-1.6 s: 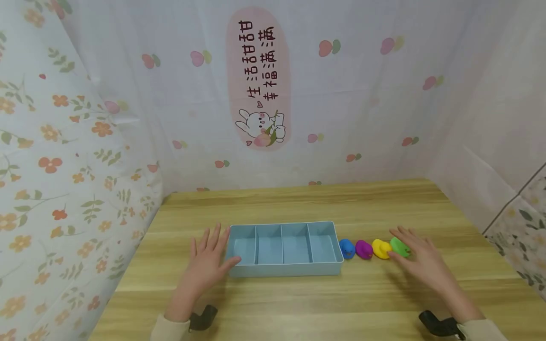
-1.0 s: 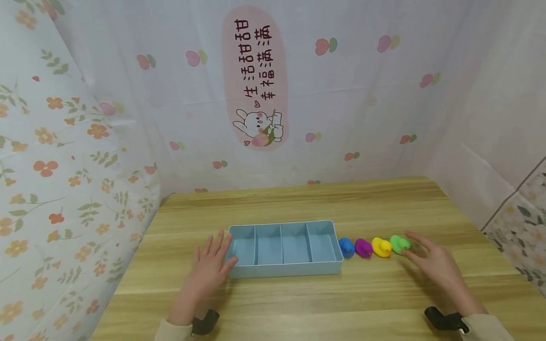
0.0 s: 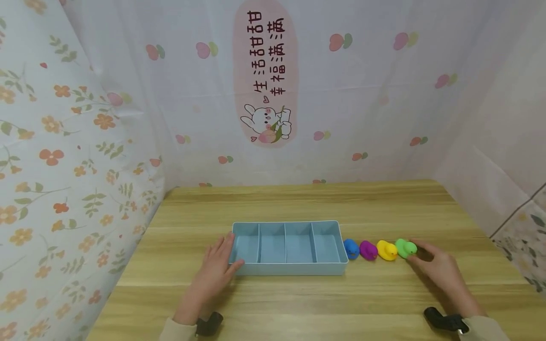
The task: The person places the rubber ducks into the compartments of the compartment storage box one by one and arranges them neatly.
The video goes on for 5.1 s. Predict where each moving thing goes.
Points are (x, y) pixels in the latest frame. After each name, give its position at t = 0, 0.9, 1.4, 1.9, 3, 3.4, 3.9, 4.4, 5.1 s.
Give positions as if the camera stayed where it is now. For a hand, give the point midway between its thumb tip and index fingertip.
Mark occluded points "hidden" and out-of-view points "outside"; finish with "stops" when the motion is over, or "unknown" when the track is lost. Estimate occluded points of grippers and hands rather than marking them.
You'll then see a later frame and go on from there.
green rubber duck: (406, 248) (414, 244) (403, 236) (387, 232) (357, 230) (348, 227) (333, 226) (320, 228) (300, 229)
right hand: (413, 250) (420, 244) (413, 238) (394, 234) (363, 233) (354, 229) (339, 229) (326, 231) (303, 232)

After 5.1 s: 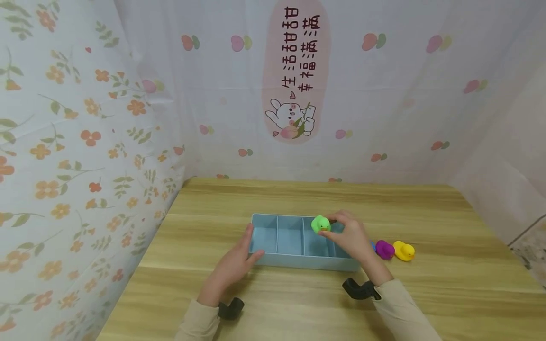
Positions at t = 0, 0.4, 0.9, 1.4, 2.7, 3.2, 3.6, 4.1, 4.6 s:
green rubber duck: (321, 224) (305, 226) (283, 226) (268, 227) (260, 237) (260, 239) (261, 239) (265, 241) (265, 241)
right hand: (324, 228) (308, 229) (284, 230) (270, 231) (265, 244) (266, 244) (265, 242) (264, 235) (274, 228)

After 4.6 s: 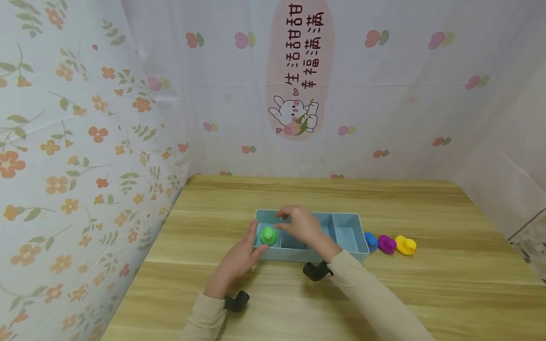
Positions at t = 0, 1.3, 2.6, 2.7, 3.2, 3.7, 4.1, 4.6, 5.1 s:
right hand: (278, 224) (314, 226) (363, 221) (366, 221) (385, 226) (402, 233) (410, 238) (415, 241) (415, 246)

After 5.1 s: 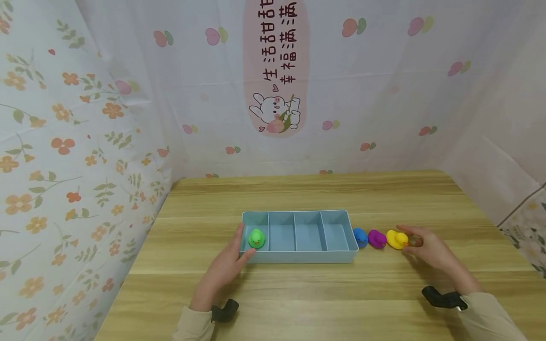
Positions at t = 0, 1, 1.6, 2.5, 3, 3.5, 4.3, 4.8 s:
yellow rubber duck: (397, 240) (399, 237) (394, 227) (373, 220) (355, 217) (337, 217) (315, 217) (303, 219)
right hand: (404, 240) (406, 239) (400, 230) (377, 221) (361, 218) (343, 218) (319, 219) (307, 219)

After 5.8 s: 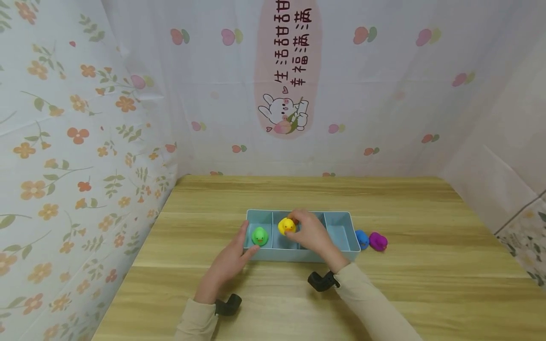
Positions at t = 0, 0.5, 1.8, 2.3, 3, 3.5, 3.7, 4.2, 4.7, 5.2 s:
right hand: (288, 230) (287, 235) (285, 239) (291, 235) (313, 232) (327, 233) (331, 233) (347, 229) (371, 230) (381, 233)

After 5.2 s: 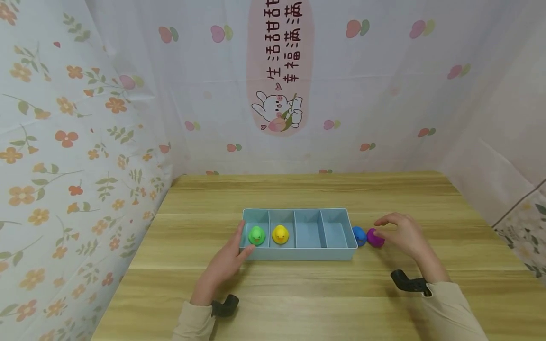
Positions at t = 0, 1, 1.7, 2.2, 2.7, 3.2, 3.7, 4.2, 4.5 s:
purple rubber duck: (375, 238) (376, 237) (376, 234) (373, 225) (364, 219) (349, 219) (331, 220) (314, 224) (308, 228)
right hand: (378, 230) (380, 240) (379, 237) (376, 226) (366, 222) (352, 221) (333, 224) (314, 229) (309, 233)

